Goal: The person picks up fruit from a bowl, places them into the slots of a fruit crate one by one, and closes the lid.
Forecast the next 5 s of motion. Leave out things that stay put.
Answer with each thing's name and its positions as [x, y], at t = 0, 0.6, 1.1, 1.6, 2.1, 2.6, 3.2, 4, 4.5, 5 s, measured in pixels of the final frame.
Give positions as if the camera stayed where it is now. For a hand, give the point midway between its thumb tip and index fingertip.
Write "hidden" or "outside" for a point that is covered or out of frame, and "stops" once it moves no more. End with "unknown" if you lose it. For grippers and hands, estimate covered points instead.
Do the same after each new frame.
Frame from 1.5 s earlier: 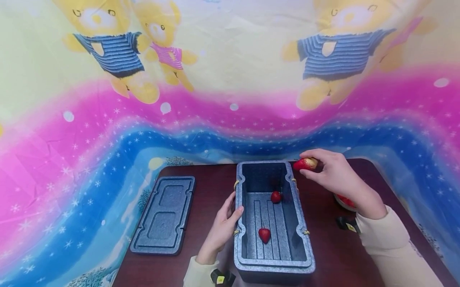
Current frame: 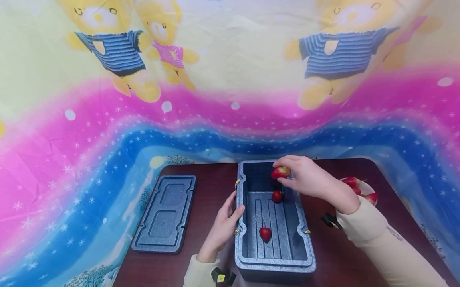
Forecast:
red strawberry with pale yellow-green top: [281, 173] [276, 177] [275, 180] [265, 201] stops
right hand: [279, 176] [273, 180] [273, 182] [271, 182] [275, 180] [294, 162] [338, 150] [359, 167] [354, 181] [352, 185]

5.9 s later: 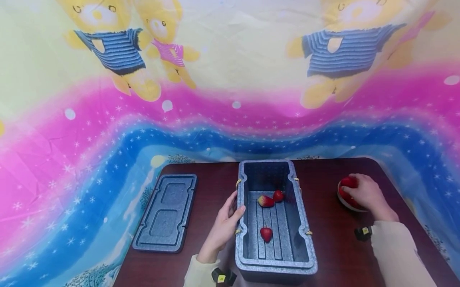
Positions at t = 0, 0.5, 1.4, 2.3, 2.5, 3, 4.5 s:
long red strawberry: [349, 182] [350, 180] [350, 180] [355, 168] [354, 162] [348, 153] [314, 153]
right hand: [350, 182] [352, 180] [353, 182] [355, 167] [353, 162] [348, 155] [314, 156]

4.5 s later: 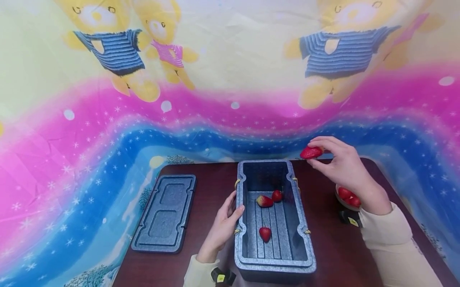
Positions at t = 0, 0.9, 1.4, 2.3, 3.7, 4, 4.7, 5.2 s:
long red strawberry: [312, 152] [293, 160] [286, 167] [278, 179] [273, 214] stops
right hand: [312, 156] [291, 163] [283, 171] [275, 181] [271, 189] [271, 189] [282, 178] [302, 168]

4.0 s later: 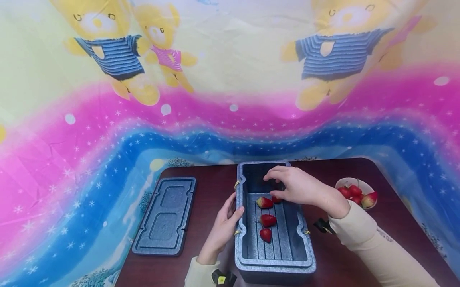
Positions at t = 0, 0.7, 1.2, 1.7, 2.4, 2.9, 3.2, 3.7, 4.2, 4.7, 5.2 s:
right hand: [270, 190] [281, 179] [300, 169] [325, 163] [352, 168] [360, 179] [359, 185] [356, 191] [363, 195] [367, 198] [366, 200]

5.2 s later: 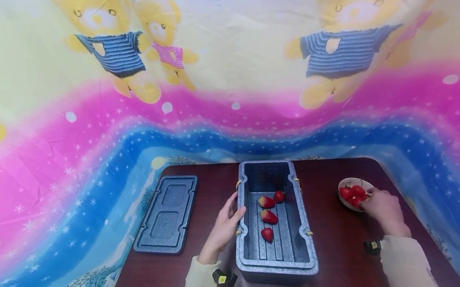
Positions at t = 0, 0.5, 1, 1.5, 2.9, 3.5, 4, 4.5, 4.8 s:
plump red strawberry with green top: [367, 197] [367, 194] [370, 189] [369, 175] [336, 160] [321, 160] [311, 160] [300, 161] [294, 162]
right hand: [370, 201] [367, 198] [370, 190] [367, 173] [332, 158] [316, 158] [306, 159] [296, 161] [290, 162]

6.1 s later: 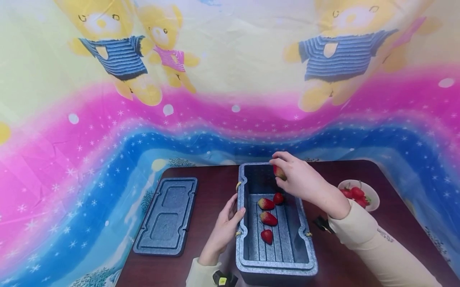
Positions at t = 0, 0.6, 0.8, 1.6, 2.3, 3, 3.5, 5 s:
plump red strawberry with green top: [280, 171] [276, 178] [275, 181] [281, 211] stops
right hand: [274, 173] [272, 180] [272, 184] [271, 186] [274, 178] [321, 152] [359, 151] [360, 189]

